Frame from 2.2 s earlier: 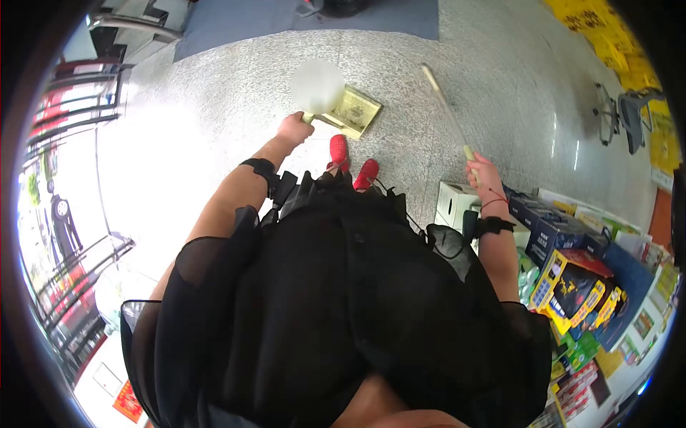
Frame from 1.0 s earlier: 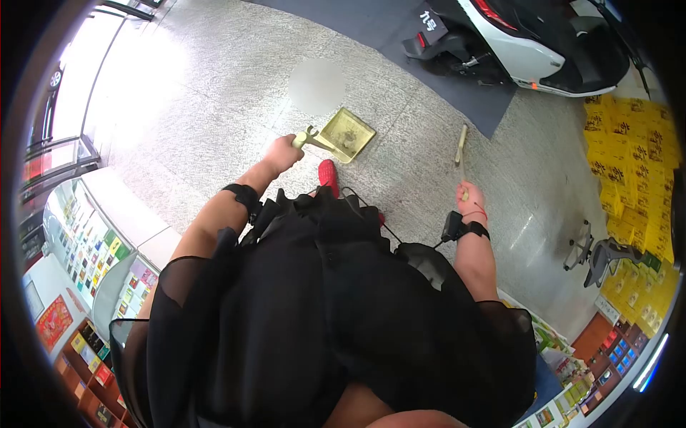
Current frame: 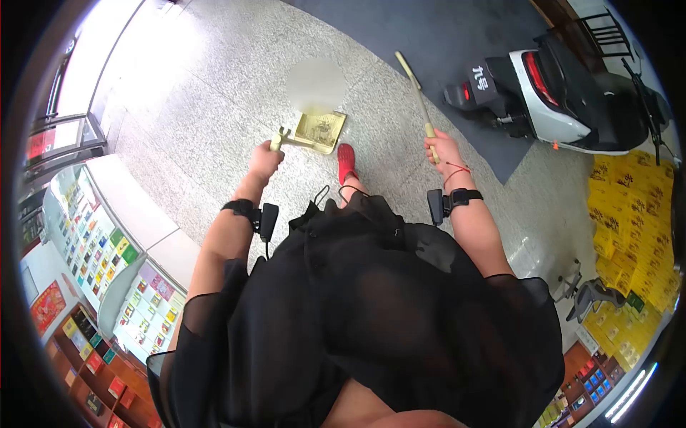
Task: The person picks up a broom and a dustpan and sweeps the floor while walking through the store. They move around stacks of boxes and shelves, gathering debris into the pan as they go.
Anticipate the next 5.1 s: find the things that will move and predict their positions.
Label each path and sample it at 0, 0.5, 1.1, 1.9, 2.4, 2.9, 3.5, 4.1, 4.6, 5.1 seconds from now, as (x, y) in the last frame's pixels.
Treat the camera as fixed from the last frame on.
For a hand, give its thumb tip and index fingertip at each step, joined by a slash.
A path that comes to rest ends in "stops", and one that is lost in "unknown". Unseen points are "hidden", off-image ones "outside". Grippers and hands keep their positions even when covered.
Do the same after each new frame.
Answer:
yellow-green long-handled dustpan: (317, 132) (299, 78) (271, 59) (185, 61) (174, 57) (165, 38) (157, 28) (145, 25) (153, 3) outside
yellow-green broom with metal shaft: (420, 104) (349, 83) (356, 33) (241, 3) (194, 33) outside (177, 5) outside outside outside
left hand: (281, 155)/(280, 151) (265, 107)/(264, 104) (234, 81)/(235, 80) (162, 92)/(163, 92) (151, 85)/(153, 84) (146, 65)/(147, 65) (144, 46)/(146, 47) (131, 45)/(133, 46) (142, 17)/(143, 19) (146, 2)/(148, 5)
right hand: (425, 141)/(427, 131) (391, 114)/(384, 104) (366, 59)/(370, 55) (249, 18)/(252, 16) (207, 29)/(215, 28) outside outside outside outside outside

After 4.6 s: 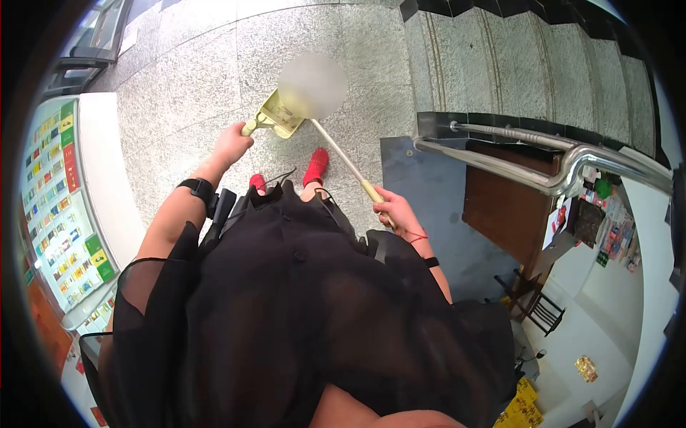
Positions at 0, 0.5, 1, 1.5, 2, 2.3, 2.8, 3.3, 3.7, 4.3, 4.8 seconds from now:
yellow-green long-handled dustpan: (282, 113) (313, 83) (294, 48) (276, 29) (278, 17) (267, 29) (225, 57) (187, 93) (169, 124) (159, 129) (132, 130)
yellow-green broom with metal shaft: (342, 155) (425, 89) (357, 68) (388, 2) (335, 3) outside (260, 7) outside (197, 29) (155, 54) (133, 59)
left hand: (250, 140)/(248, 134) (274, 98)/(272, 94) (274, 68)/(274, 64) (252, 56)/(251, 55) (272, 42)/(265, 45) (265, 58)/(256, 63) (229, 86)/(222, 91) (194, 123)/(182, 134) (183, 144)/(182, 149) (174, 153)/(175, 156) (145, 146)/(148, 152)
right hand: (377, 207)/(376, 188) (433, 112)/(433, 109) (398, 102)/(394, 91) (403, 21)/(401, 19) (401, 6)/(389, 4) outside outside outside (227, 16)/(225, 17) (186, 8)/(185, 10) (153, 37)/(153, 40)

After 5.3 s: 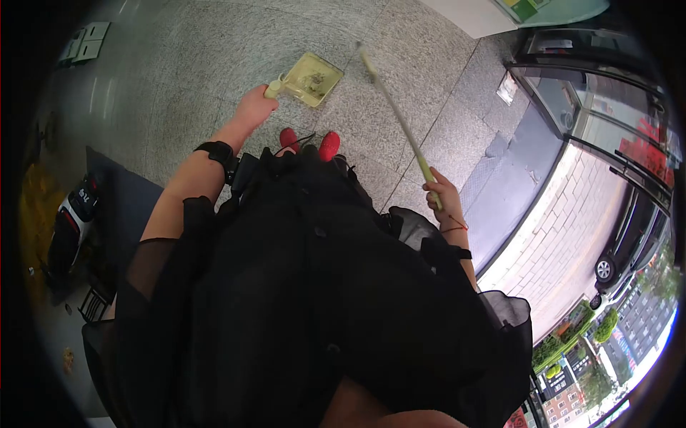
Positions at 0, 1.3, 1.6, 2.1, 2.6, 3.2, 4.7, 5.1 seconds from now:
yellow-green long-handled dustpan: (309, 80) (252, 15) outside outside outside (170, 8) outside (132, 4)
yellow-green broom with metal shaft: (400, 120) (418, 24) (439, 16) outside outside outside outside hidden
left hand: (274, 104)/(272, 97) (223, 43)/(223, 41) (218, 33)/(220, 30) (234, 10)/(232, 12) (208, 11)/(205, 15) (163, 27)/(162, 29) (136, 17)/(136, 21) (124, 20)/(124, 25)
right hand: (429, 184)/(430, 169) (437, 63)/(438, 60) (444, 29)/(443, 31) outside outside outside unknown

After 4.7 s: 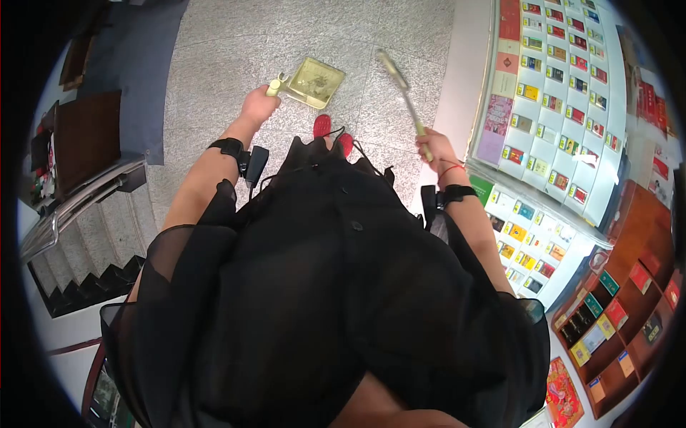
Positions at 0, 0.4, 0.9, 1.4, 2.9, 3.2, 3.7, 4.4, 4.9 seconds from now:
yellow-green long-handled dustpan: (313, 83) (315, 54) outside outside outside outside outside hidden hidden
yellow-green broom with metal shaft: (409, 104) (385, 67) (440, 18) outside outside outside outside hidden hidden
left hand: (275, 101)/(274, 94) (278, 69)/(275, 65) (290, 16)/(287, 16) outside outside outside outside unknown
right hand: (417, 139)/(417, 130) (432, 117)/(429, 105) (453, 39)/(451, 41) (443, 14)/(437, 12) outside outside outside unknown

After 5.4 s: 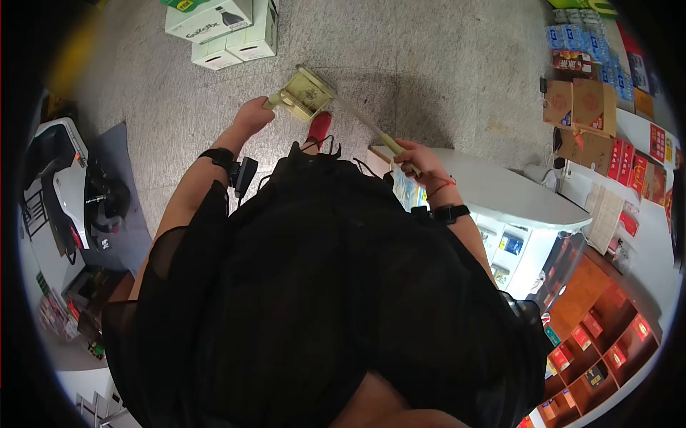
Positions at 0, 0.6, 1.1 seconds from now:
yellow-green long-handled dustpan: (304, 95) (346, 41) (400, 25)
yellow-green broom with metal shaft: (359, 116) (454, 96) (438, 51)
left hand: (269, 116)/(268, 110) (304, 49)/(303, 46) (367, 24)/(363, 22)
right hand: (399, 159)/(396, 140) (452, 121)/(453, 119) (472, 93)/(464, 86)

